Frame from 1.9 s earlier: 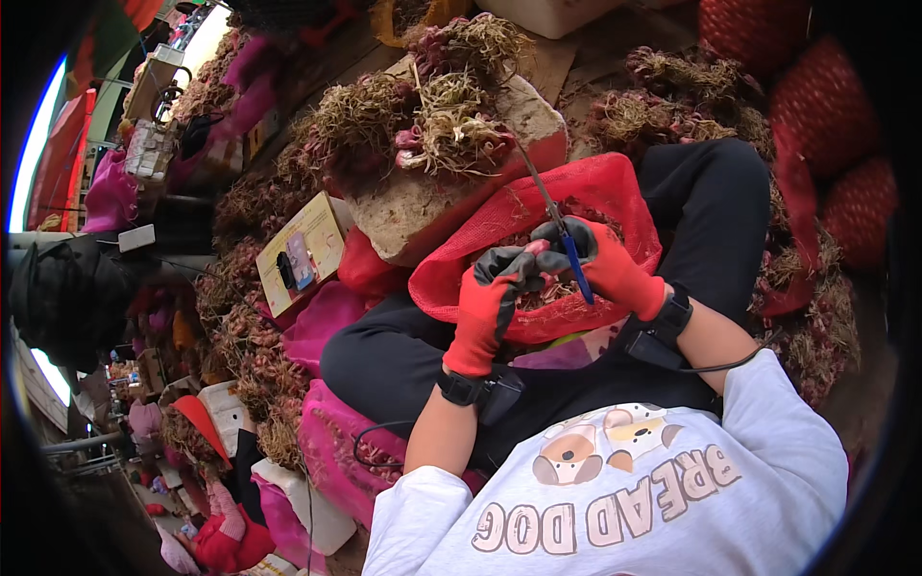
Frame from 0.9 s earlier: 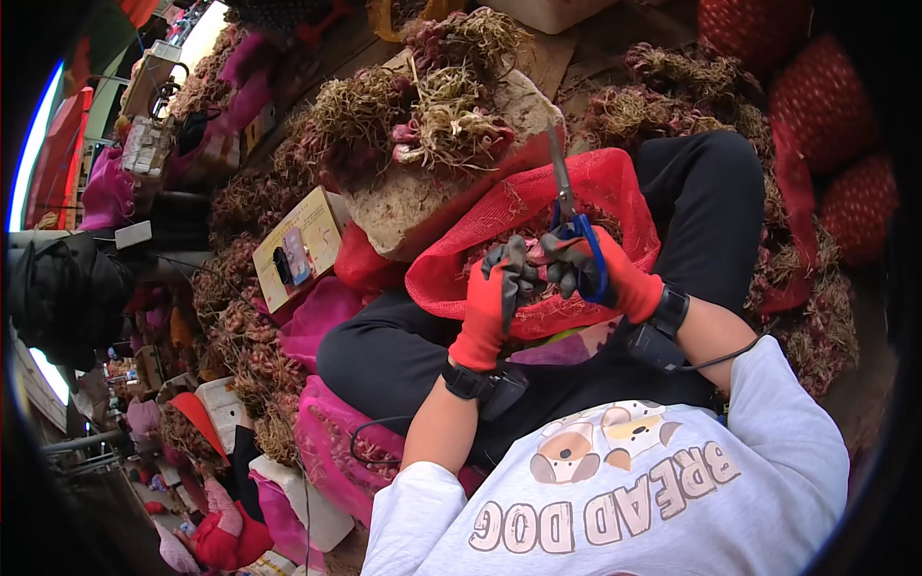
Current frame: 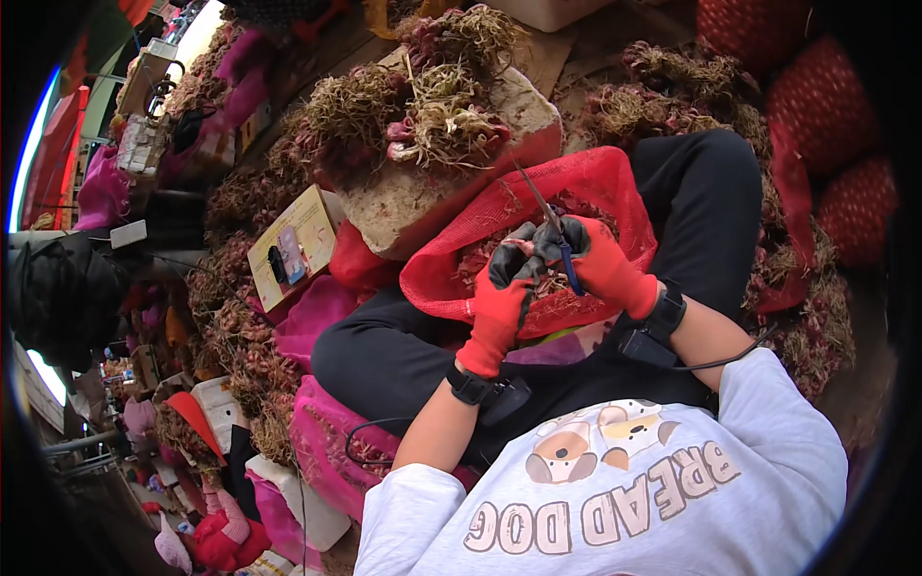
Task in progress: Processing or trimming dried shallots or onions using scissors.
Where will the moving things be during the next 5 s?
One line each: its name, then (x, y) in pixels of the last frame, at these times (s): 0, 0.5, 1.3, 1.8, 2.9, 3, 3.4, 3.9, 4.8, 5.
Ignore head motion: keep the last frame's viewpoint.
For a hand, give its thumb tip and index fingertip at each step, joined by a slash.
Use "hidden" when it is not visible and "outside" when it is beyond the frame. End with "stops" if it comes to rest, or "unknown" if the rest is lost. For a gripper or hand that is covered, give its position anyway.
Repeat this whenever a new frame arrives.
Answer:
blue-handled scissors: (556, 228) (556, 225) (557, 220) (557, 219) (544, 231) (536, 242) (540, 237) (545, 240) stops
small pink shallot: (524, 249) (530, 250) (528, 241) (504, 244) (478, 230) (473, 239) (475, 237) (472, 226) (486, 235) (487, 233)
left hand: (533, 273)/(522, 234) (542, 266)/(532, 245) (521, 256)/(536, 238) (493, 240)/(512, 237) (468, 248)/(464, 229) (475, 251)/(468, 235) (475, 248)/(474, 241) (465, 244)/(462, 223) (481, 251)/(477, 227) (479, 252)/(478, 228)
right hand: (546, 256)/(542, 244) (542, 247)/(539, 245) (547, 247)/(537, 244) (553, 246)/(547, 234) (552, 257)/(555, 230) (549, 266)/(556, 233) (551, 263)/(562, 233) (543, 265)/(554, 242) (558, 258)/(563, 241) (559, 259)/(561, 243)

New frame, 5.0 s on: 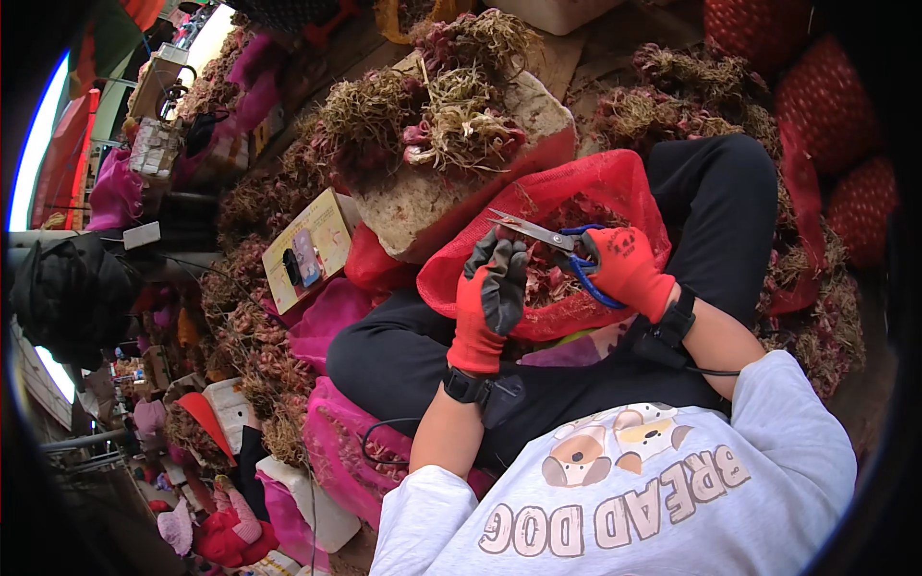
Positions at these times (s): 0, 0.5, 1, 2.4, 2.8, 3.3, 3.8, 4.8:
blue-handled scissors: (563, 242) (568, 229) (556, 244) (540, 187) (501, 199) (478, 178) (549, 222) (557, 259)
small pink shallot: (504, 235) (493, 227) (469, 290) hidden hidden hidden hidden hidden
small pink shallot: (415, 135) (415, 135) (415, 135) hidden (411, 190) (420, 191) (537, 268) (477, 245)
left hand: (497, 254)/(495, 230) (482, 247)/(485, 226) (445, 316)/(461, 293) (413, 171)/(406, 150) (414, 197)/(412, 180) (423, 206)/(422, 182) (551, 279)/(543, 244) (483, 260)/(466, 231)
right hand: (575, 261)/(577, 245) (566, 262)/(573, 248) (573, 266)/(581, 244) (556, 213)/(569, 192) (511, 206)/(506, 225) (479, 191)/(489, 206) (551, 250)/(542, 256) (579, 281)/(586, 263)

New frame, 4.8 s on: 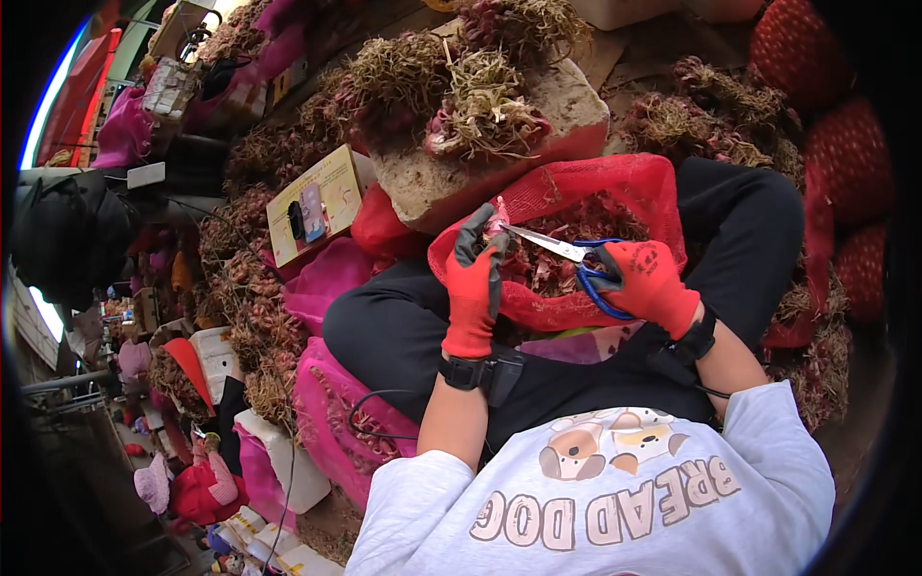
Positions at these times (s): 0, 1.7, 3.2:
blue-handled scissors: (573, 252) (571, 230) (597, 205)
small pink shallot: (496, 225) hidden (565, 242)
left hand: (499, 241)/(485, 209) (537, 244)/(537, 233) (550, 248)/(558, 246)
right hand: (593, 278)/(602, 262) (572, 246)/(563, 237) (588, 236)/(576, 219)

